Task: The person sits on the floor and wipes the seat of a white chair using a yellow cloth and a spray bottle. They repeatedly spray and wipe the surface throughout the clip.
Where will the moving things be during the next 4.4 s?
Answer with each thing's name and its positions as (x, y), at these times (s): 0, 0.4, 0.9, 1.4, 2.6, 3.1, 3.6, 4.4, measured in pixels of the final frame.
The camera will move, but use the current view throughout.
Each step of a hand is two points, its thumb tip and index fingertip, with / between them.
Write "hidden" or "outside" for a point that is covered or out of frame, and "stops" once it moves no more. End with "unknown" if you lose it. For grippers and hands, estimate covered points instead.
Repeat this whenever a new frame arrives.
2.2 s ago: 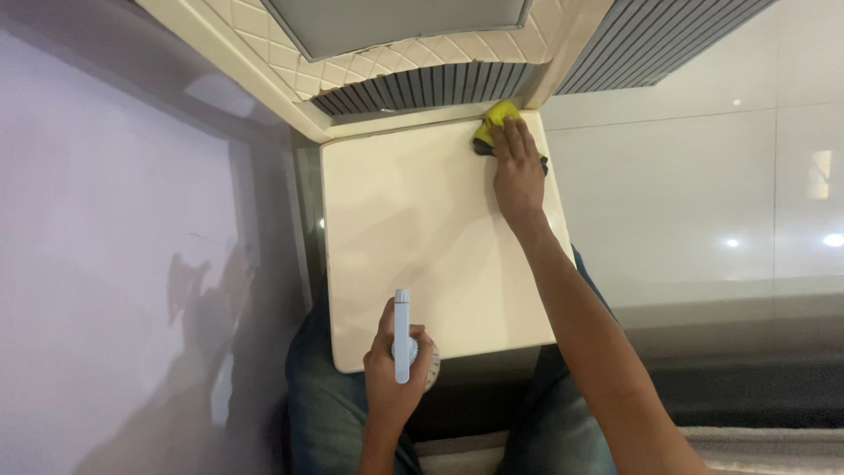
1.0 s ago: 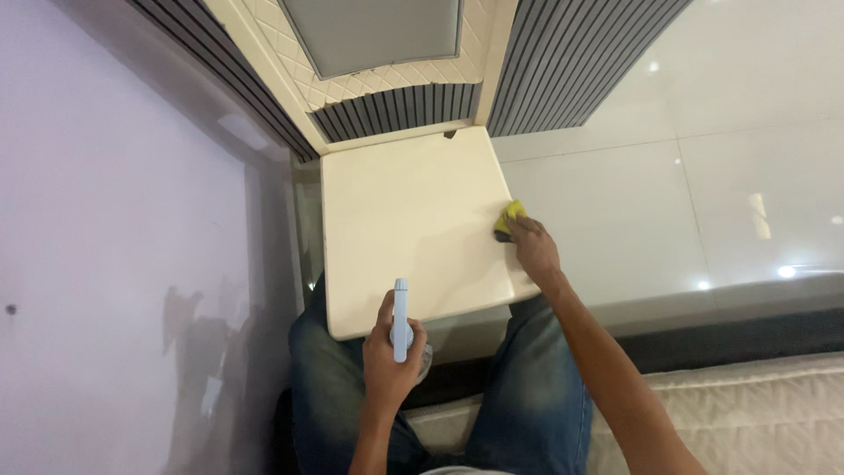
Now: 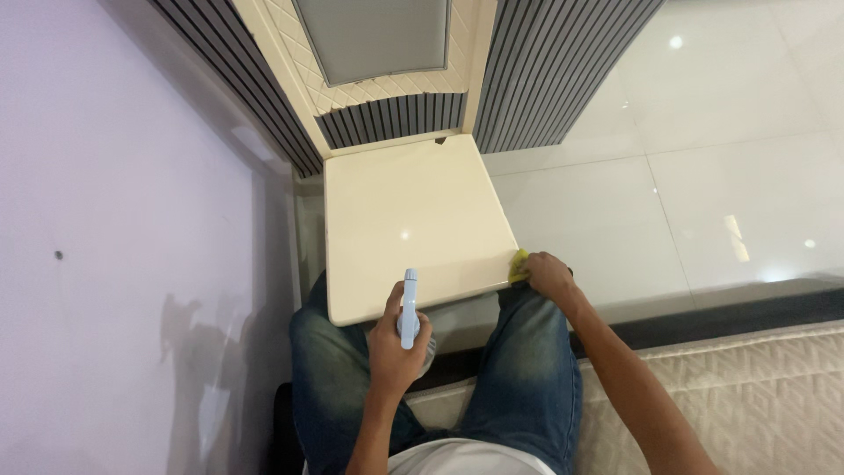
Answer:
clear spray bottle with light blue trigger head: (413, 331) (413, 331) (407, 330) (405, 330) (397, 329) (396, 314) (389, 298) (385, 284)
yellow and dark gray cloth: (521, 265) (517, 261) (512, 260) (470, 273) (453, 271) (440, 242) (427, 200) (442, 148)
left hand: (423, 318)/(400, 283) (423, 318)/(401, 283) (419, 319)/(395, 283) (416, 316)/(392, 282) (407, 314)/(384, 283) (406, 302)/(384, 274) (399, 283)/(375, 257) (397, 270)/(385, 254)
right hand: (533, 275)/(523, 272) (528, 267)/(520, 264) (518, 272)/(507, 265) (478, 287)/(468, 281) (463, 287)/(448, 273) (452, 257)/(437, 242) (441, 215)/(424, 199) (454, 160)/(441, 146)

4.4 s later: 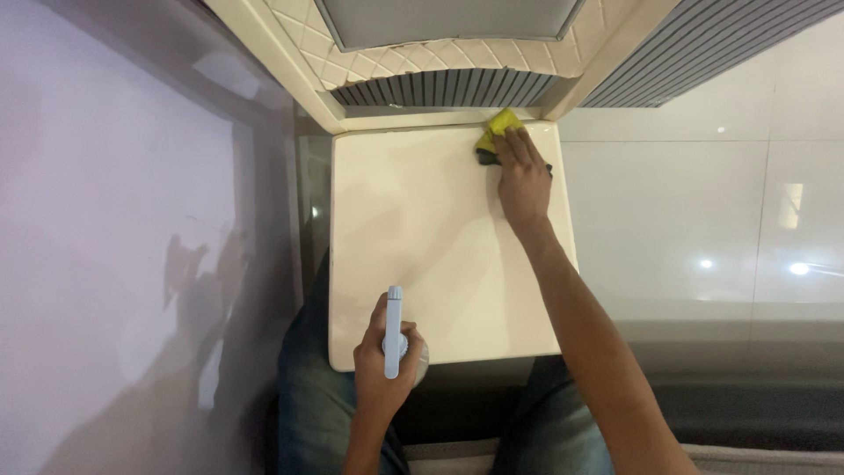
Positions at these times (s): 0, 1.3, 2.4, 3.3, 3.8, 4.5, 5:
clear spray bottle with light blue trigger head: (400, 352) (401, 394) (410, 391) (402, 386) (418, 389) (401, 381) (397, 370)
yellow and dark gray cloth: (501, 137) (471, 264) (488, 299) (488, 302) (483, 304) (439, 276) (429, 224)
left hand: (417, 332)/(404, 307) (412, 377)/(384, 333) (426, 388)/(409, 339) (416, 380)/(400, 340) (434, 389)/(416, 342) (414, 374)/(391, 326) (410, 357)/(387, 313)
right hand: (515, 159)/(499, 135) (482, 289)/(468, 266) (501, 325)/(487, 299) (497, 329)/(486, 305) (496, 329)/(481, 308) (455, 300)/(436, 277) (445, 246)/(426, 226)

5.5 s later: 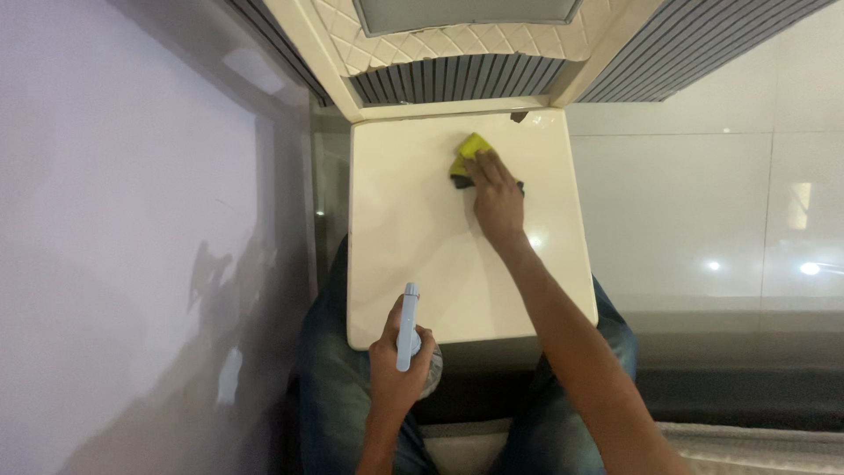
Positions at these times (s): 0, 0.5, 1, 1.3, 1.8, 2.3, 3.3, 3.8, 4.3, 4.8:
clear spray bottle with light blue trigger head: (413, 348) (421, 343) (428, 352) (432, 348) (427, 345) (435, 368) (439, 397) stops
yellow and dark gray cloth: (472, 161) (535, 130) (555, 164) (555, 157) (553, 130) (563, 200) (573, 271) (575, 282) (572, 261) (567, 262)
left hand: (427, 333)/(405, 293) (435, 327)/(413, 287) (445, 340)/(424, 296) (447, 336)/(428, 293) (441, 331)/(419, 290) (450, 354)/(430, 308) (457, 389)/(438, 338) stops
right hand: (490, 184)/(470, 160) (547, 153)/(532, 129) (561, 184)/(554, 162) (563, 182)/(554, 153) (558, 149)/(552, 126) (570, 219)/(560, 197) (589, 287)/(572, 272) (591, 299)/(572, 288) (584, 279)/(571, 265) (569, 276)/(563, 269)

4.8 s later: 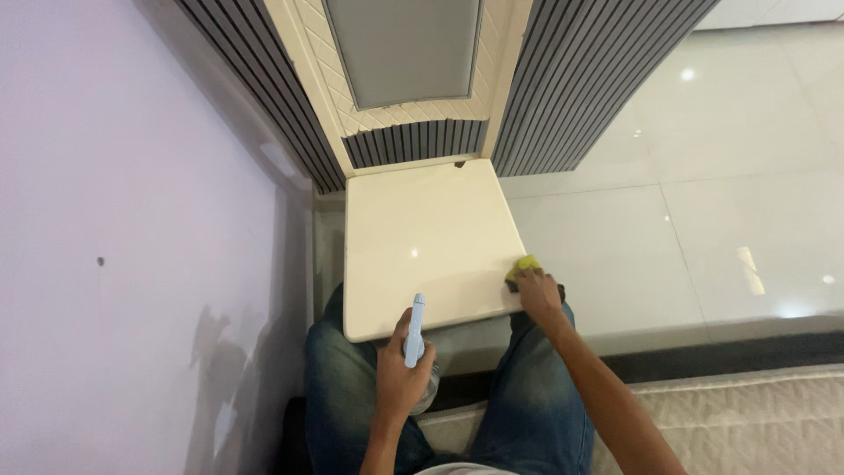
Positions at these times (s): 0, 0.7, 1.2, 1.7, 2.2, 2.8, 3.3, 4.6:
clear spray bottle with light blue trigger head: (414, 355) (411, 356) (405, 355) (410, 356) (414, 361) (417, 354) (411, 345) (407, 321)
yellow and dark gray cloth: (522, 273) (481, 272) (475, 280) (472, 299) (474, 290) (475, 258) (470, 228) (463, 164)
left hand: (429, 346)/(411, 308) (423, 346)/(406, 310) (419, 345)/(401, 309) (422, 345)/(407, 310) (426, 351)/(411, 315) (427, 343)/(414, 309) (423, 332)/(409, 300) (420, 310)/(414, 299)
right hand: (526, 284)/(521, 280) (484, 282)/(478, 271) (480, 296)/(472, 280) (477, 318)/(471, 302) (478, 305)/(471, 288) (480, 274)/(471, 255) (478, 245)/(465, 226) (477, 177)/(462, 161)

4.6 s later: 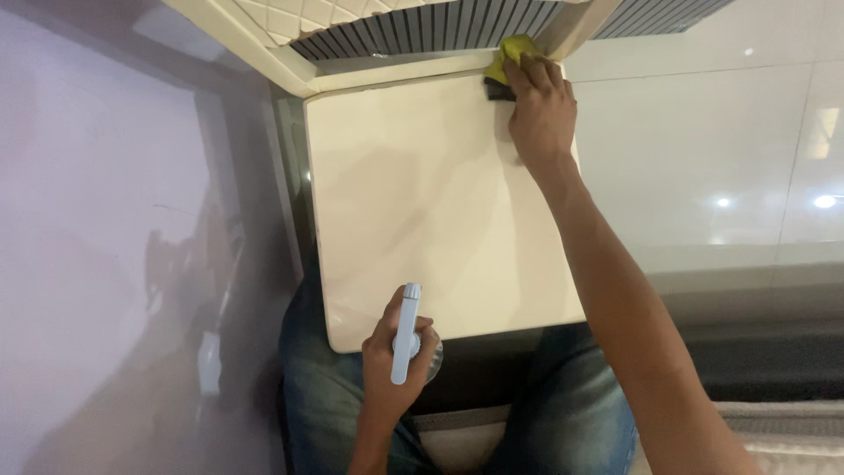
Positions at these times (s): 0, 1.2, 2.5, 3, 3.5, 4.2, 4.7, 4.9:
clear spray bottle with light blue trigger head: (410, 350) (408, 407) (414, 422) (411, 419) (412, 415) (411, 401) (403, 382) (399, 374)
yellow and dark gray cloth: (512, 69) (521, 212) (499, 258) (485, 266) (463, 266) (459, 237) (471, 206) (475, 193)
left hand: (429, 329)/(421, 317) (429, 393)/(405, 339) (437, 414)/(416, 358) (432, 411)/(413, 354) (429, 404)/(413, 351) (431, 392)/(411, 337) (425, 371)/(400, 321) (421, 360)/(398, 313)
right hand: (531, 95)/(511, 63) (530, 238)/(517, 211) (507, 280)/(494, 259) (490, 296)/(480, 270) (469, 289)/(456, 266) (472, 262)/(454, 237) (483, 232)/(466, 205) (488, 220)/(471, 192)

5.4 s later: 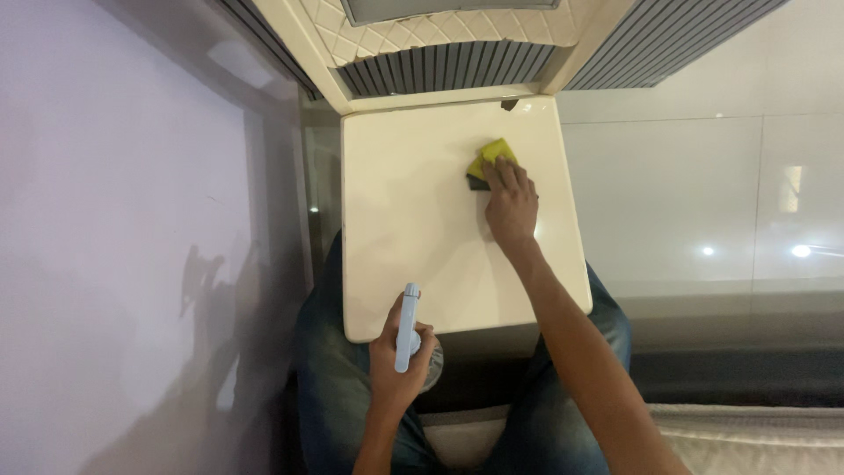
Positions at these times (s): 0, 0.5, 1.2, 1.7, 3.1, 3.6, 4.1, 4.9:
clear spray bottle with light blue trigger head: (410, 346) (411, 339) (411, 339) (412, 341) (416, 384) (420, 387) (424, 390) (418, 383)
yellow and dark gray cloth: (492, 165) (499, 130) (500, 113) (498, 128) (483, 259) (471, 277) (466, 278) (483, 244)
left hand: (431, 332)/(408, 290) (430, 323)/(409, 285) (430, 324)/(411, 288) (430, 327)/(408, 285) (436, 375)/(414, 323) (440, 379)/(419, 328) (440, 379)/(422, 330) (437, 372)/(416, 324)
right hand: (501, 191)/(487, 163) (509, 154)/(495, 126) (510, 137)/(496, 107) (507, 154)/(493, 128) (491, 281)/(479, 257) (479, 304)/(468, 279) (474, 302)/(461, 281) (493, 265)/(479, 242)

